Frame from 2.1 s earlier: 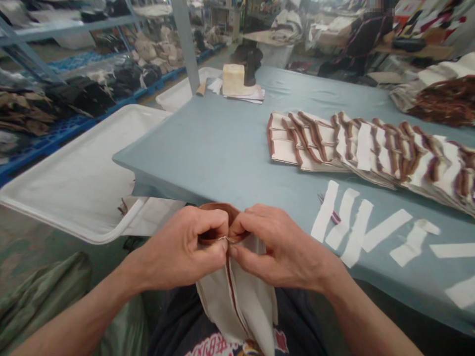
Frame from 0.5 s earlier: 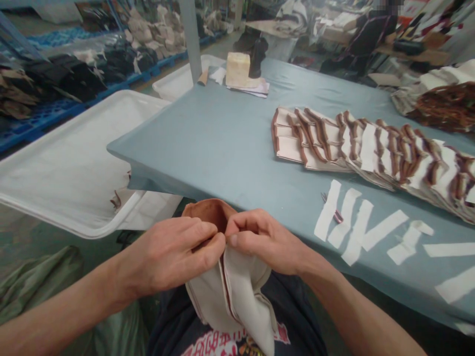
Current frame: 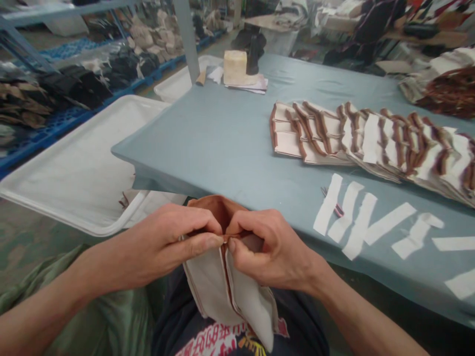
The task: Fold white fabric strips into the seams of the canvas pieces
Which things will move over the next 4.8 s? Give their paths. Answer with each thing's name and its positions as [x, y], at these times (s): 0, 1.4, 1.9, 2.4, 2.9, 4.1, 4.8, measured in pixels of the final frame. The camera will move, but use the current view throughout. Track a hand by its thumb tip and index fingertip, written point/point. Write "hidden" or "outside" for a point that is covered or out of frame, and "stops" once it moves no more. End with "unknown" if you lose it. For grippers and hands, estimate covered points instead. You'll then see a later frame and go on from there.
cream canvas pouch with brown lining: [226, 275] [235, 251] [229, 265] [224, 263] [218, 264] [228, 280] [237, 257]
left hand: [219, 240]/[212, 251] [196, 217]/[199, 225] [237, 252]/[229, 242] [224, 226]/[222, 236] [215, 227]/[204, 238] [206, 231]/[199, 246] [221, 212]/[203, 235]
right hand: [239, 245]/[238, 255] [242, 241]/[262, 244] [229, 231]/[251, 233] [221, 223]/[242, 227] [212, 233]/[238, 232] [219, 235]/[245, 240] [225, 211]/[226, 207]

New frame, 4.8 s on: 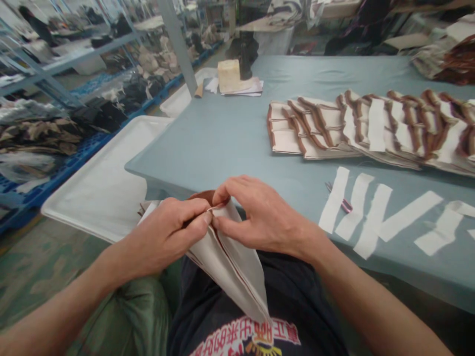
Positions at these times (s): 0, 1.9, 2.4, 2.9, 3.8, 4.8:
cream canvas pouch with brown lining: [226, 257] hidden hidden [234, 235] [254, 239] [242, 264]
white fabric strip: [334, 200] [334, 200] [326, 196] [293, 173] [264, 209] [246, 219]
right hand: [215, 215]/[216, 211] [349, 179]/[347, 182] [339, 170]/[333, 175] [303, 169]/[296, 178] [264, 203]/[266, 212] [243, 222]/[240, 211]

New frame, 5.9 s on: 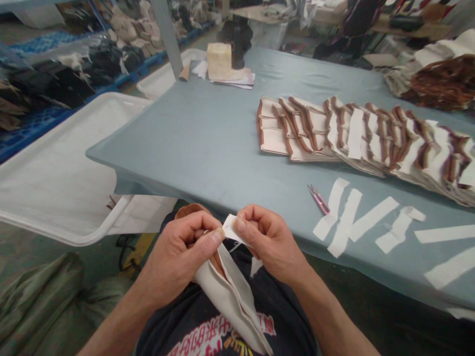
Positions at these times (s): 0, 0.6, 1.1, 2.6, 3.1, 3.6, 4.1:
cream canvas pouch with brown lining: [223, 282] [219, 281] [222, 285] [225, 276] [225, 275] [216, 270] [211, 270]
white fabric strip: [235, 229] [231, 243] [239, 239] [238, 243] [240, 247] [245, 256] [231, 255]
left hand: [226, 231]/[217, 247] [226, 228]/[212, 248] [224, 223]/[212, 248] [223, 230]/[217, 252] [221, 254]/[222, 233] [214, 257]/[214, 272] [216, 244]/[203, 271]
right hand: [233, 217]/[240, 231] [221, 233]/[234, 242] [215, 256]/[229, 222] [244, 243]/[238, 247] [239, 243]/[241, 251] [238, 252]/[243, 270] [228, 250]/[236, 269]

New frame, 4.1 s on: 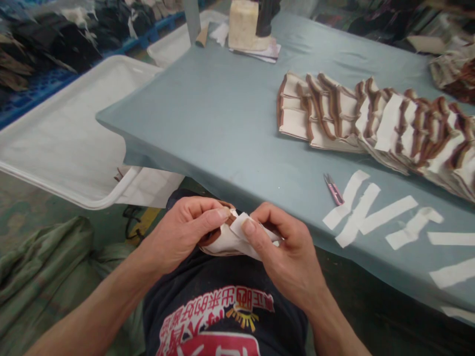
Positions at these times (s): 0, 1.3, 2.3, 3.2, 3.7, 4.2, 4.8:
cream canvas pouch with brown lining: [226, 237] [224, 236] [223, 231] [207, 223] [202, 225] [214, 235] [191, 227]
white fabric strip: [243, 227] [241, 224] [243, 221] [232, 224] [223, 225] [213, 218] [220, 248]
left hand: [233, 213]/[217, 238] [234, 211]/[218, 233] [226, 213]/[228, 226] [223, 228]/[228, 234] [217, 226]/[220, 235] [200, 211]/[204, 215] [195, 212]/[204, 215]
right hand: [244, 220]/[251, 241] [234, 219]/[242, 232] [233, 216]/[241, 228] [226, 222]/[239, 235] [226, 216]/[236, 235] [222, 214]/[228, 233] [223, 287]/[218, 319]

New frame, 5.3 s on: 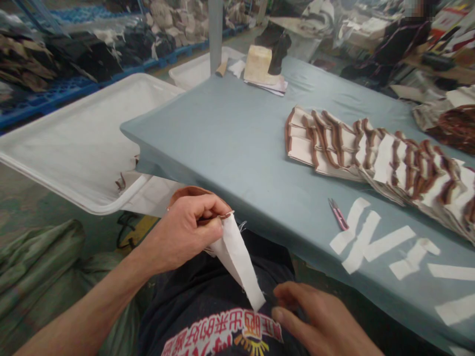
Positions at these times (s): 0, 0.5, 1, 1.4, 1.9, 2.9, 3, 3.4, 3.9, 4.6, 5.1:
cream canvas pouch with brown lining: [215, 242] [229, 260] [233, 252] [232, 254] [234, 259] [238, 259] [241, 258] [241, 258] [256, 266] [254, 257] [250, 252]
white fabric strip: [242, 262] [247, 281] [253, 279] [248, 280] [243, 274] [239, 274] [242, 274] [240, 285] [256, 288] [264, 312] [271, 301]
left hand: [217, 228]/[228, 229] [221, 236]/[237, 245] [226, 240]/[241, 248] [226, 234]/[236, 238] [224, 233]/[235, 240] [223, 237]/[232, 238] [222, 241]/[233, 243] [240, 250]/[225, 255] [254, 243]/[236, 257] [262, 279]/[231, 293] [273, 284]/[227, 288]
right hand: [271, 307]/[274, 310] [222, 250]/[223, 223] [248, 234]/[252, 244] [244, 236]/[244, 242] [242, 238]/[246, 244] [246, 246]/[244, 249] [251, 248]/[247, 251] [251, 260]/[249, 267] [265, 257]/[261, 266] [262, 273]/[262, 289] [264, 271]/[263, 273]

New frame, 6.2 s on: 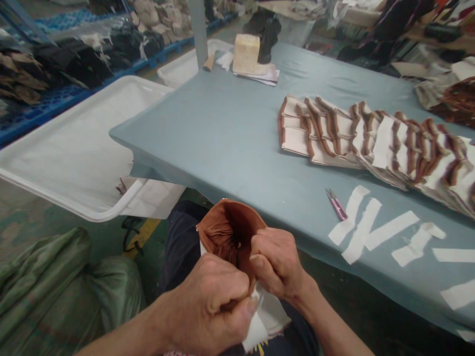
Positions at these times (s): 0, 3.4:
cream canvas piece with brown trim: [294, 127] [300, 106]
left hand: [240, 294]/[224, 313] [282, 117]/[278, 122]
right hand: [254, 259]/[260, 275] [278, 193]/[274, 201]

